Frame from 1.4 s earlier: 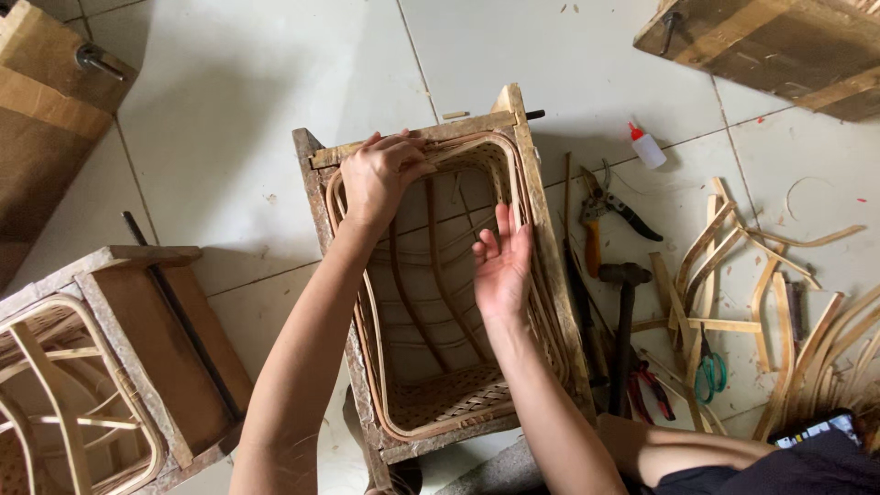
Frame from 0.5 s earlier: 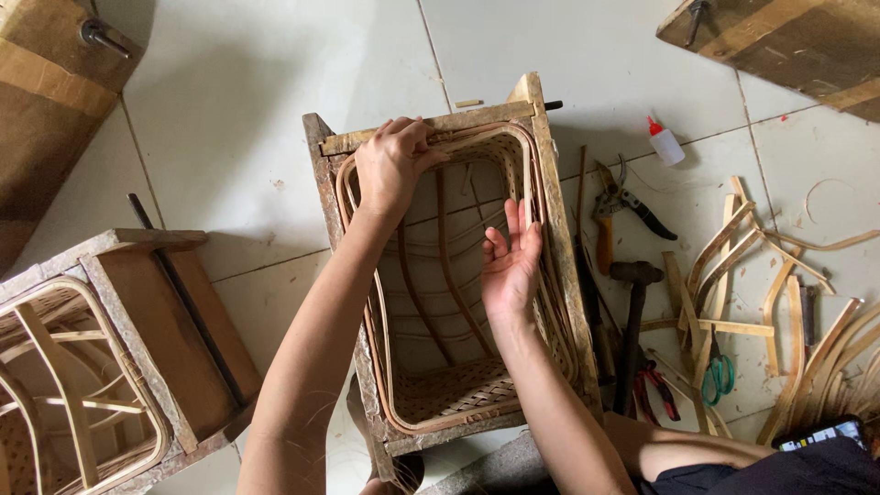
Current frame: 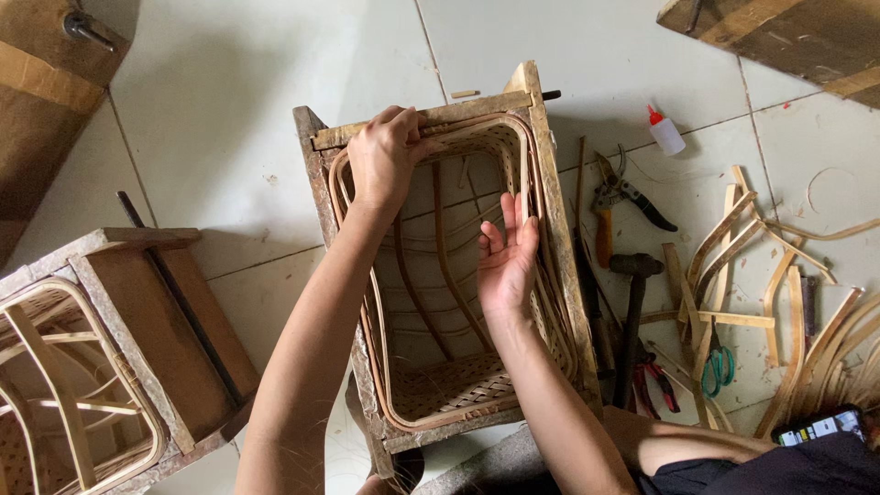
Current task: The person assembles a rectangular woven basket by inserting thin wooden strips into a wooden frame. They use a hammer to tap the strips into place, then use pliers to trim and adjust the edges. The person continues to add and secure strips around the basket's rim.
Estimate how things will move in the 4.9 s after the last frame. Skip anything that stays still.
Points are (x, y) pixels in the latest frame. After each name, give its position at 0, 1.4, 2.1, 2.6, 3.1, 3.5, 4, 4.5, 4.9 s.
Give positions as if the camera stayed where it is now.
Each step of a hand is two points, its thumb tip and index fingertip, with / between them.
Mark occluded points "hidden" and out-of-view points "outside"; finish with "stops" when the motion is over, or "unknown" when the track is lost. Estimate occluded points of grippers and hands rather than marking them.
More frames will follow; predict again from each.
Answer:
thin curved wooden strip: (579, 220) (579, 220) (579, 220) (579, 220) (579, 220) (579, 220) (582, 228) (629, 207) (529, 250)
left hand: (432, 145)/(416, 131) (430, 145)/(412, 136) (434, 147)/(415, 128) (421, 143)/(424, 126) (412, 148)/(420, 135) (407, 146)/(413, 139) (413, 141)/(417, 132) (430, 120)/(433, 111) (434, 121)/(435, 110)
right hand: (532, 220)/(517, 198) (455, 142)/(438, 117) (455, 137)/(437, 111) (452, 139)/(438, 113) (446, 138)/(424, 120) (659, 172)/(664, 170) (552, 178)/(572, 168) (605, 41)/(581, 58) (492, 117)/(483, 138)

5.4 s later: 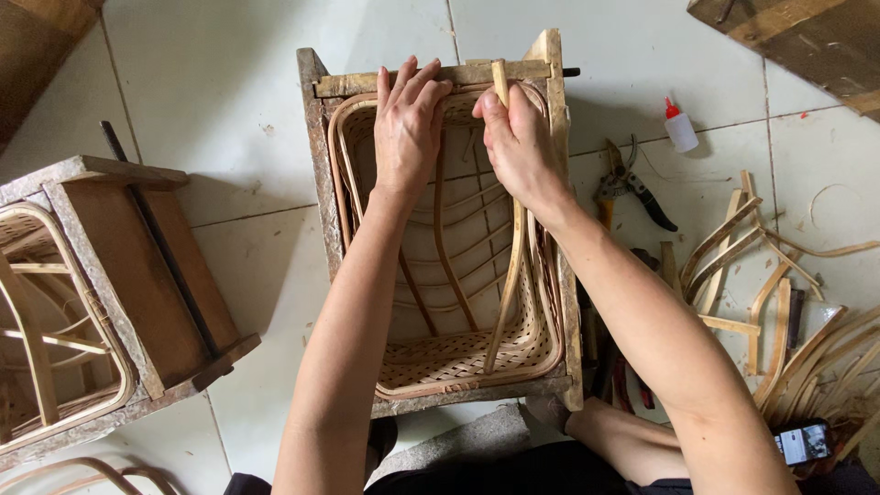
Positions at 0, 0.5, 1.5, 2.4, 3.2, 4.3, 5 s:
thin curved wooden strip: hidden hidden hidden (757, 337) outside (483, 233) (495, 235)
left hand: (443, 88)/(446, 79) (440, 91)/(446, 78) (443, 89)/(449, 79) (351, 131)/(359, 120) (380, 117)/(386, 101) (415, 95)/(424, 80) (414, 93)/(422, 82)
right hand: (491, 94)/(481, 118) (487, 162)/(485, 129) (482, 167)/(477, 149) (724, 270)/(722, 261) outside (436, 150)/(447, 127) (458, 173)/(467, 116)

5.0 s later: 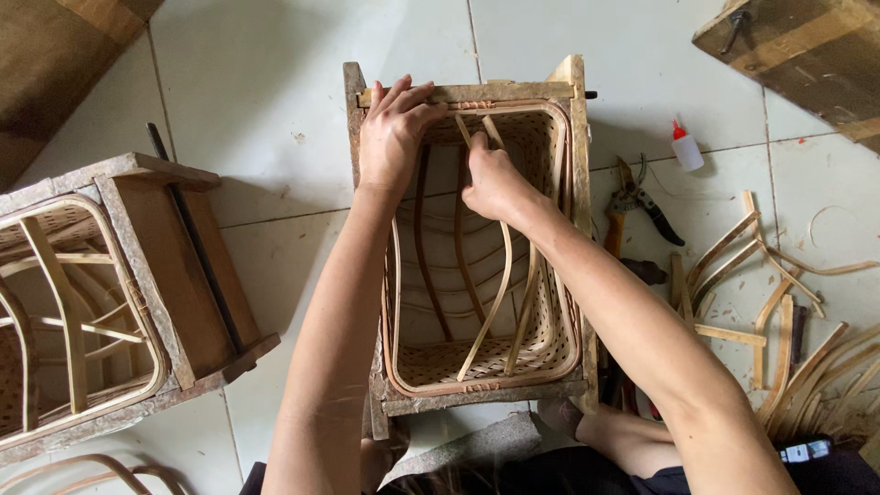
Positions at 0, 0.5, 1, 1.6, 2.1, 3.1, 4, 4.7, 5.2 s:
dark hammer: (642, 278) (642, 278) (642, 278) (696, 290) (588, 120) (633, 162) (441, 115) (515, 115) (600, 121)
left hand: (436, 112)/(444, 102) (425, 113)/(443, 101) (445, 145)/(462, 111) (422, 118)/(450, 104) (428, 119)/(455, 100) (387, 209)/(379, 144) (399, 298)/(362, 244) stops
right hand: (473, 189)/(482, 136) (469, 187)/(475, 150) (644, 292)/(656, 307) (662, 265)/(673, 257) (541, 131)/(543, 87) (601, 163)/(610, 128) (430, 123)/(415, 78) (499, 119)/(493, 85) (582, 127)/(587, 90)

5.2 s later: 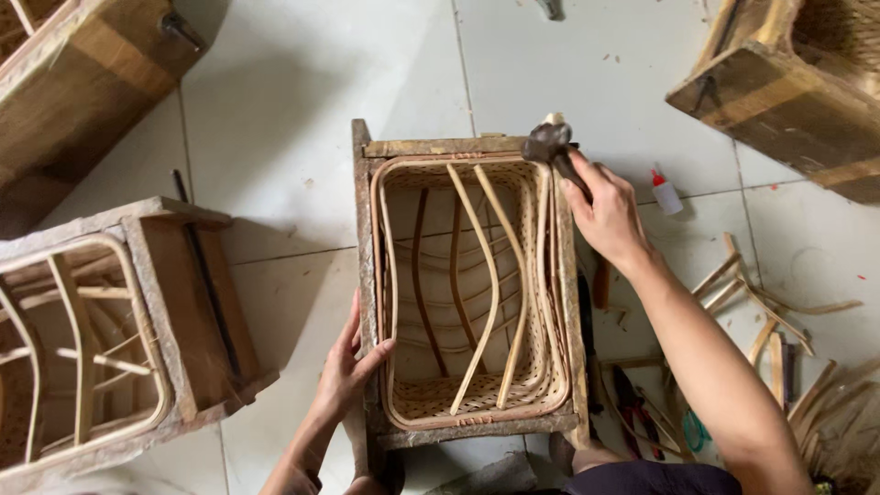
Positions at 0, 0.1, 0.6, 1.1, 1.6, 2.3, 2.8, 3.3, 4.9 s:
dark hammer: (577, 182) (589, 185) (651, 367) (646, 442) (562, 432) (649, 347) (638, 356) (629, 363) (615, 387)
left hand: (390, 344)/(357, 292) (390, 345)/(356, 292) (390, 398)/(354, 327) (391, 411)/(361, 335) (380, 375)/(362, 326) (390, 386)/(361, 325) (385, 389)/(359, 331) (383, 392)/(357, 332) (374, 271)/(350, 216)
right hand: (566, 181)/(570, 149) (578, 185)/(582, 152) (623, 370)/(621, 351) (624, 444)/(607, 408) (555, 447)/(513, 424) (626, 347)/(627, 339) (628, 352)/(644, 330) (614, 357)/(633, 338) (616, 323)/(624, 309)

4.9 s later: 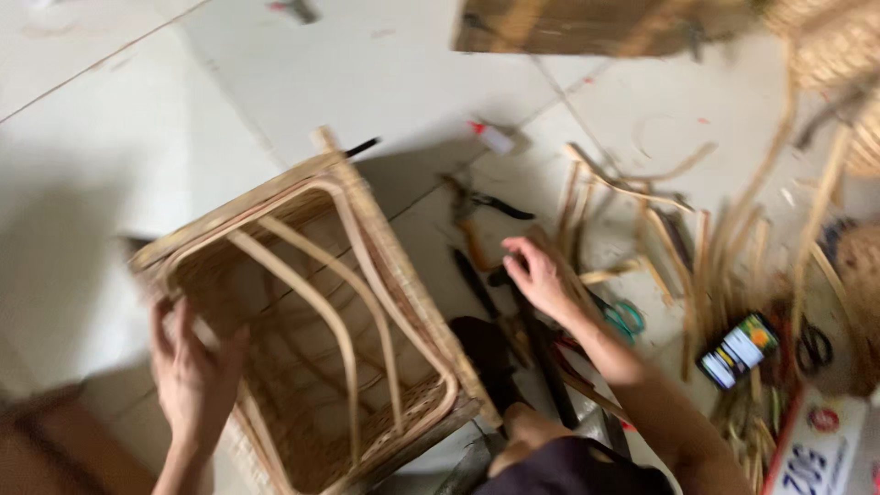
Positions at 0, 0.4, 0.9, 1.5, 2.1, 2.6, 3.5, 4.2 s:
red-handled pliers: (584, 385) (584, 385) (573, 365) (587, 342) (216, 286) (200, 266) (215, 272) (210, 266)
left hand: (241, 339)/(184, 300) (194, 358)/(142, 320) unknown
right hand: (507, 260)/(508, 243) (549, 371)/(557, 344) (538, 365)/(557, 343) (554, 315)/(539, 300) (265, 291)/(285, 282) (253, 265)/(273, 262) (264, 272)/(280, 268) (260, 256)/(283, 261)

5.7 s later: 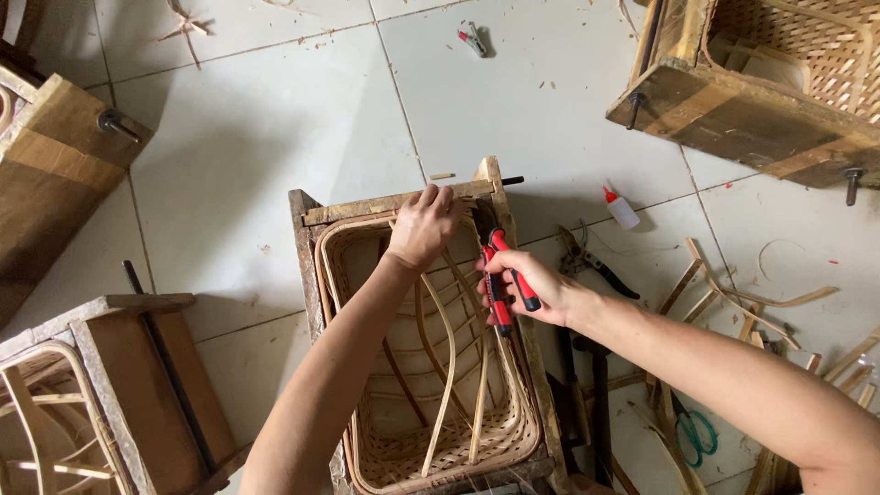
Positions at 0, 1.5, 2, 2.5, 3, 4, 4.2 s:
wooden frame with woven basket: (426, 346) (426, 346) (426, 346) (426, 346) (426, 346) (380, 256) (378, 240)
red-handled pliers: (500, 268) (499, 263) (484, 278) (482, 283) (524, 270) (534, 176) (558, 246)
left hand: (447, 215)/(451, 202) (446, 218)/(450, 206) (473, 214)/(489, 201) (482, 217)/(485, 207) (356, 319)/(342, 311) (192, 306)/(179, 292) (256, 294)/(226, 269)
right hand: (489, 264)/(479, 271) (485, 262)/(486, 279) (484, 281)/(461, 290) (481, 274)/(462, 278) (522, 274)/(494, 247) (530, 190)/(535, 160) (559, 258)/(564, 229)

